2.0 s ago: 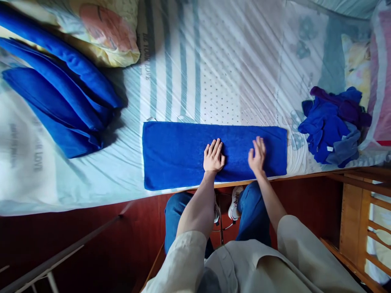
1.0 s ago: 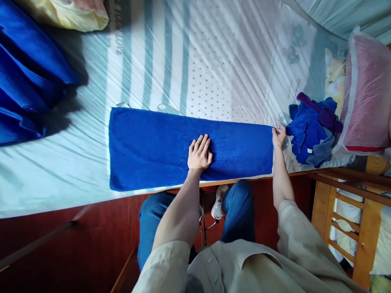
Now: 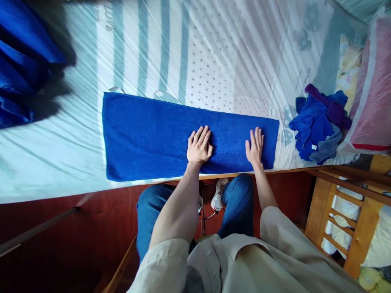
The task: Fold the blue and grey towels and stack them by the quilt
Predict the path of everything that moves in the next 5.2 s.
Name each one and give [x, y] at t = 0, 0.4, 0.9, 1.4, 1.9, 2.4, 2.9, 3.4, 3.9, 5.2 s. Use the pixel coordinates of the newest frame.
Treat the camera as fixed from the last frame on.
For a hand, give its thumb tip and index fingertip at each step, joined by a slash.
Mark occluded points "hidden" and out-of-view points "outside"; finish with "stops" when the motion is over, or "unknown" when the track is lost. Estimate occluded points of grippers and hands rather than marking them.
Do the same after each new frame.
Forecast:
blue towel: [197, 141] [197, 141] [197, 141] [197, 141] [197, 141] [197, 141] [197, 141] [197, 141] [197, 141] [212, 144]
left hand: [211, 144]/[212, 130] [212, 144]/[211, 130] [211, 144]/[209, 130] [207, 194]/[210, 181] [212, 218]/[214, 213] [211, 218]/[213, 212] [210, 222]/[214, 215] [218, 202]/[218, 190] [230, 190]/[230, 184] [214, 175]/[218, 171]
right hand: [249, 140]/[252, 129] [267, 145]/[269, 136] [257, 155]/[261, 145] [270, 167]/[271, 160] [246, 225]/[248, 209] [247, 233]/[252, 219] [245, 224]/[252, 211] [249, 197]/[254, 184] [217, 151]/[211, 147] [215, 105]/[215, 106]

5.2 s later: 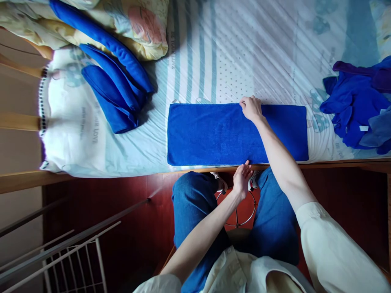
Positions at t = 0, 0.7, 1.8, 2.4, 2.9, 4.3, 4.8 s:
blue towel: [238, 134] [255, 147] outside hidden [293, 292] [247, 130] [246, 127]
left hand: [242, 163]/[246, 161] [231, 181]/[227, 178] unknown
right hand: [238, 101]/[239, 103] [280, 93]/[276, 90] unknown

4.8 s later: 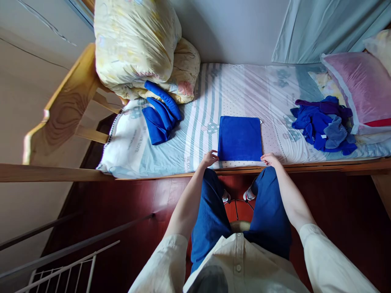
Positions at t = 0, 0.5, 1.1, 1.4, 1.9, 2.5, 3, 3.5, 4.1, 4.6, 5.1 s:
right hand: [258, 161]/[260, 158] [257, 165]/[258, 163] [256, 139]/[256, 139] [253, 129]/[254, 127] [253, 126]/[253, 122] [243, 134]/[242, 126] [253, 145]/[253, 136] [266, 159]/[266, 156] [256, 157]/[261, 159] [261, 158]/[261, 156] [258, 154]/[260, 152]

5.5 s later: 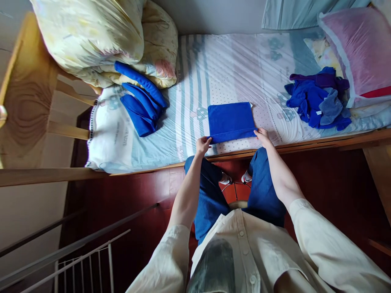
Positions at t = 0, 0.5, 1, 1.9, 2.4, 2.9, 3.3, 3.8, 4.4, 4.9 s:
left hand: [212, 137]/[210, 140] [211, 139]/[210, 141] [212, 144]/[211, 144] [212, 144]/[212, 144] [211, 145]/[212, 144] [210, 145]/[211, 142] [220, 149]/[220, 144] [215, 151]/[220, 144] [214, 140]/[213, 138] [213, 140]/[212, 141]
right hand: [252, 130]/[253, 130] [252, 138]/[254, 137] [251, 140]/[253, 137] stops

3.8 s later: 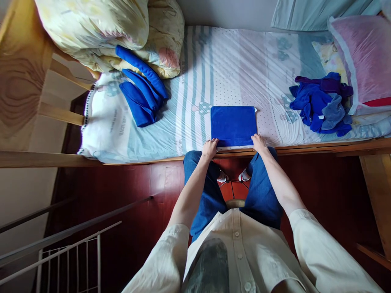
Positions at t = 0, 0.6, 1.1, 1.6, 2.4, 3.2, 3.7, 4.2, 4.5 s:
left hand: [214, 147]/[220, 141] [215, 136]/[214, 134] [213, 136]/[213, 138] [212, 138]/[211, 137] [211, 139]/[210, 138] [213, 140]/[217, 136] [214, 147]/[219, 137] [211, 144]/[218, 136] [213, 138]/[215, 133]
right hand: [253, 143]/[248, 139] [253, 134]/[252, 133] [253, 137]/[254, 134] [253, 138]/[255, 136] [253, 138]/[256, 136] [257, 138]/[254, 135] [247, 143]/[249, 136] [251, 141]/[249, 134] [252, 134]/[251, 132]

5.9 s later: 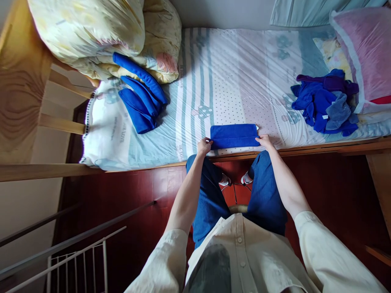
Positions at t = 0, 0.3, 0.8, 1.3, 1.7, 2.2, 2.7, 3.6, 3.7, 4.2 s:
left hand: [212, 141]/[211, 140] [211, 142]/[211, 140] [212, 142]/[211, 140] [211, 142]/[210, 140] [220, 147]/[221, 142] [212, 147]/[219, 138] [212, 136]/[211, 133] [209, 135]/[209, 140] [209, 135]/[209, 140] [211, 136]/[207, 136]

